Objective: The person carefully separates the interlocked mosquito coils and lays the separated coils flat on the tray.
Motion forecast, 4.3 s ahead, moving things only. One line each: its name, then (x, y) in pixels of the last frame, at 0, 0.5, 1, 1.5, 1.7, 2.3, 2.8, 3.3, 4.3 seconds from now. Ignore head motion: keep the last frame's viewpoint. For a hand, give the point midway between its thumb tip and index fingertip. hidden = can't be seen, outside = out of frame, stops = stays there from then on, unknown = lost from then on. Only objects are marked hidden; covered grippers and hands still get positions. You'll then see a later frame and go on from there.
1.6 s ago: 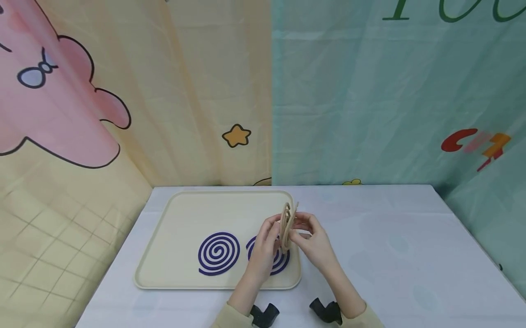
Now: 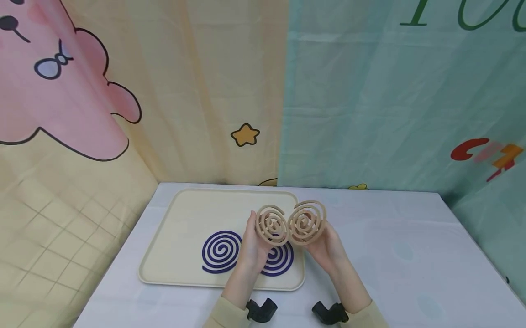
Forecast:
beige mosquito coil: (272, 226) (267, 227) (245, 214) (235, 214) stops
beige mosquito coil: (307, 223) (305, 225) (298, 220) (292, 217) (289, 219) (286, 220) (281, 217) (270, 213) (271, 214)
left hand: (258, 211) (251, 214) (230, 207) (221, 205) (221, 207) (226, 213) (235, 238) (236, 238) unknown
right hand: (310, 213) (317, 213) (308, 210) (301, 209) (297, 209) (291, 210) stops

